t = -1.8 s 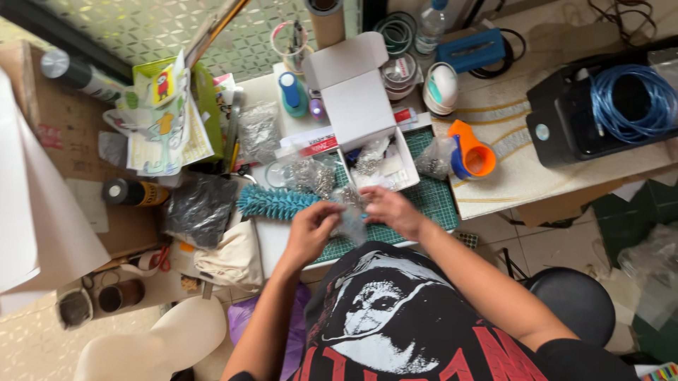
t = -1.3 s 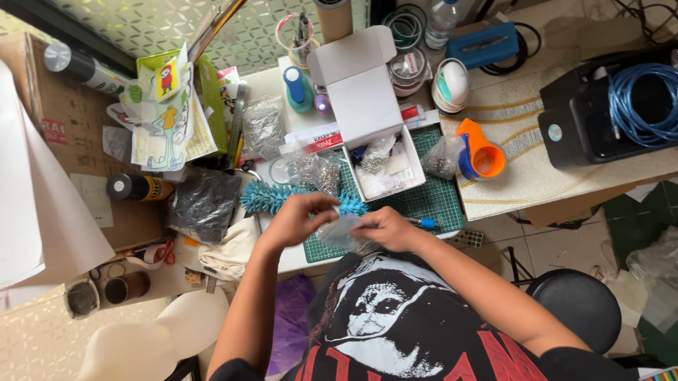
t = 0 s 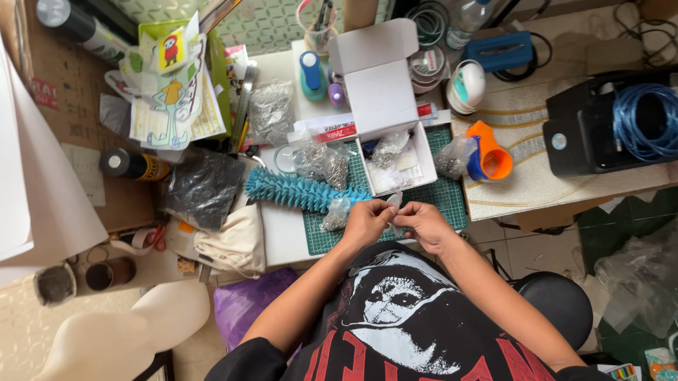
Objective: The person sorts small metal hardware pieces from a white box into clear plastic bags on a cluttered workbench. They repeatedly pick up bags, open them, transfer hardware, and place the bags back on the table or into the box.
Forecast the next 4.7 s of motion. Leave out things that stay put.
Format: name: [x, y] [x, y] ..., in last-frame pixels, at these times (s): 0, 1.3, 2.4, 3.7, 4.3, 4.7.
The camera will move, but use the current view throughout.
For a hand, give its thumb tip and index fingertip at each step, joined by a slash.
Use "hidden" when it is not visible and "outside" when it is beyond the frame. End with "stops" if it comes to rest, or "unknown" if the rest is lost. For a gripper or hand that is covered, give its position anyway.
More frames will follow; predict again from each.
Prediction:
small clear bag with a few metal pieces: [394, 207] [445, 221] [446, 214] [464, 211] [447, 204] [446, 214]
left hand: [395, 209]/[394, 211] [409, 168]/[411, 167] [407, 177]/[412, 178] [357, 163]/[345, 151] [388, 168]/[385, 163] [403, 150]/[394, 151]
right hand: [395, 218]/[399, 217] [471, 220]/[474, 220] [472, 206]/[474, 205] [491, 207]/[494, 206] [476, 203]/[479, 203] [469, 207]/[472, 207]

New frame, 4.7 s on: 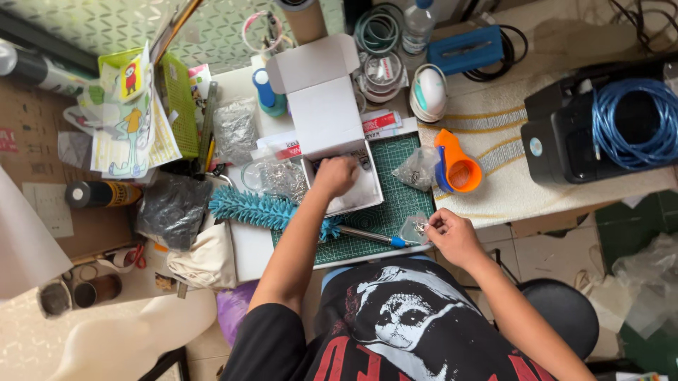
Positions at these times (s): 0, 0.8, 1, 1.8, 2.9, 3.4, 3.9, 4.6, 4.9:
small clear bag with a few metal pieces: [415, 230] [414, 227] [411, 223] [391, 200] [415, 219] stops
large clear bag of metal hardware: [290, 181] [290, 181] [290, 181] [271, 185] [308, 257] [357, 246] [420, 250] [474, 220] [459, 220]
left hand: [360, 168]/[353, 169] [335, 147]/[335, 148] [336, 157]/[335, 147] [276, 189]/[271, 184] [235, 224]/[249, 230] [329, 259]/[341, 239] [403, 262]/[406, 250] [432, 213]/[441, 211] [413, 195]/[411, 193]
right hand: [427, 228]/[430, 227] [428, 228]/[431, 228] [424, 224]/[427, 222] [372, 209]/[383, 191] [354, 255]/[338, 226] [362, 246]/[360, 236] [416, 254]/[407, 241] [504, 209]/[484, 209] [486, 212]/[469, 210]

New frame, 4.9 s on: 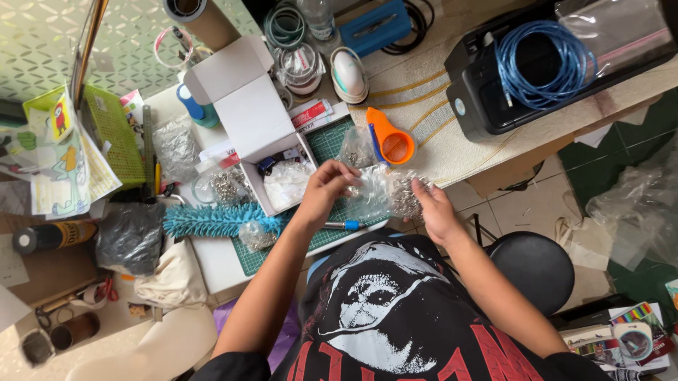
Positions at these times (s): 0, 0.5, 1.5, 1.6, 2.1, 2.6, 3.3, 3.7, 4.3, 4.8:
large clear bag of metal hardware: [394, 195] [444, 190] [420, 191] [424, 188] [403, 170] [393, 173] [419, 174] [413, 159] [397, 148] [400, 149]
plastic bag of silver pins: [357, 148] [357, 148] [364, 146] [360, 150] [347, 176] [337, 186] [355, 175] [361, 173] [352, 162] [349, 160]
left hand: [347, 180]/[346, 179] [383, 180]/[371, 166] [371, 156]/[361, 139] [360, 155]/[363, 141] [343, 171]/[342, 171] [325, 179]/[329, 178] [342, 163]/[348, 169] [342, 162]/[350, 164] [334, 157]/[339, 161] [332, 158]/[334, 160]
right hand: [417, 182]/[405, 183] [453, 179]/[443, 179] [422, 190]/[413, 181] [426, 186]/[417, 177] [407, 169]/[397, 152] [385, 183]/[383, 155] [406, 191]/[414, 162] [398, 176]/[401, 147] [404, 159]/[393, 150] [414, 151]/[402, 141]

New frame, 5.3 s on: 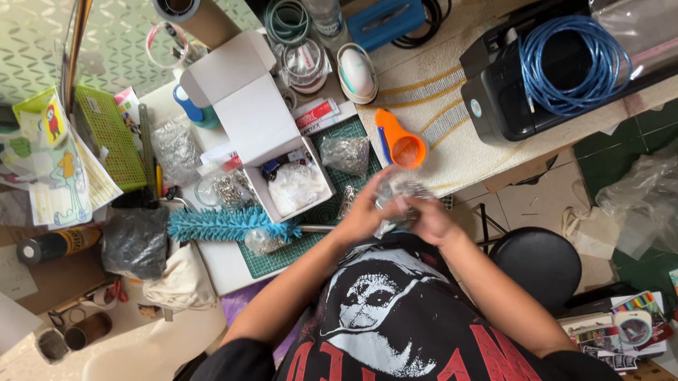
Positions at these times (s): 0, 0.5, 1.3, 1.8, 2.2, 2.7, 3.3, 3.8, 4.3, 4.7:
small clear bag with a few metal pieces: [351, 200] [354, 209] [341, 221] [339, 224] [341, 223] [350, 216] [352, 212] [346, 205] [354, 204] [363, 206]
large clear bag of metal hardware: [399, 197] [329, 221] [341, 218] [338, 226] [342, 224] [352, 205] [352, 198] [346, 188] [352, 192] [361, 191]
left hand: [397, 205]/[387, 175] [319, 200]/[330, 190] [349, 212]/[342, 194] [349, 204]/[349, 196] [343, 195]/[323, 185] [355, 231]/[342, 184] [355, 207]/[345, 194] [336, 190]/[337, 189] [345, 182]/[348, 180] [355, 189]/[360, 185]
right hand: [410, 194]/[400, 187] [370, 207]/[367, 206] [357, 208]/[354, 207] [350, 207]/[351, 202] [348, 219]/[347, 209] [346, 219]/[352, 198] [364, 190]/[353, 186] [360, 192]/[356, 195] [367, 192]/[366, 186] [371, 192]/[364, 187]

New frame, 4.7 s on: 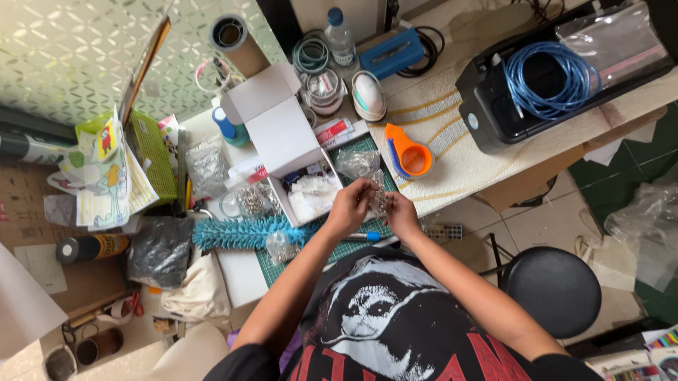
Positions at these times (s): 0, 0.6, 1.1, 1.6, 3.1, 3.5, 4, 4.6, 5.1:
small clear bag with a few metal pieces: [378, 205] [369, 208] [380, 202] [384, 197] [379, 189] [376, 187] [363, 188] [353, 194] [353, 205]
large clear bag of metal hardware: [375, 199] [366, 201] [376, 194] [380, 187] [377, 176] [370, 175] [262, 230] [219, 240] [200, 260]
left hand: [370, 195]/[374, 192] [367, 205]/[360, 195] [372, 202]/[382, 193] [371, 193]/[381, 183] [367, 185]/[373, 171] [359, 190]/[362, 172] [244, 246]/[243, 237] [259, 239]/[241, 234] [259, 199]/[239, 198]
right hand: [384, 202]/[378, 197] [375, 198]/[374, 196] [384, 192]/[383, 189] [384, 194]/[382, 189] [386, 186]/[384, 189] [384, 182]/[383, 184] [379, 181]/[382, 179] [383, 178]/[386, 178] [382, 187]/[385, 189]

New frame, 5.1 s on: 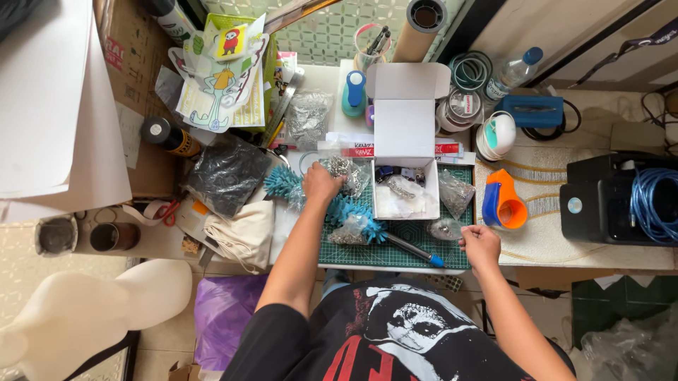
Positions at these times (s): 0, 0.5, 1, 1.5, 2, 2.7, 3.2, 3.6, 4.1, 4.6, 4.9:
small clear bag with a few metal pieces: [446, 230] [433, 250] [431, 257] stops
clear bag of silver rings: [345, 174] [347, 176] [351, 177] [391, 205] [410, 216] [412, 219] [410, 211] [406, 208] [397, 206] [399, 206] [402, 209]
left hand: [342, 176]/[321, 165] [341, 165]/[328, 162] [348, 160]/[342, 162] [382, 202]/[379, 201] [426, 239]/[421, 200] [430, 233]/[415, 210] [416, 204]/[410, 195] [407, 197]/[406, 180] [374, 187]/[374, 180] [386, 191]/[386, 182] [393, 198]/[390, 189]
right hand: [462, 224]/[462, 226] [449, 247]/[469, 250] [446, 244]/[449, 237] [399, 217]/[400, 200] [438, 226]/[436, 221] [438, 225]/[435, 206] [433, 215]/[433, 206] [442, 194]/[438, 191] [421, 198]/[424, 198] stops

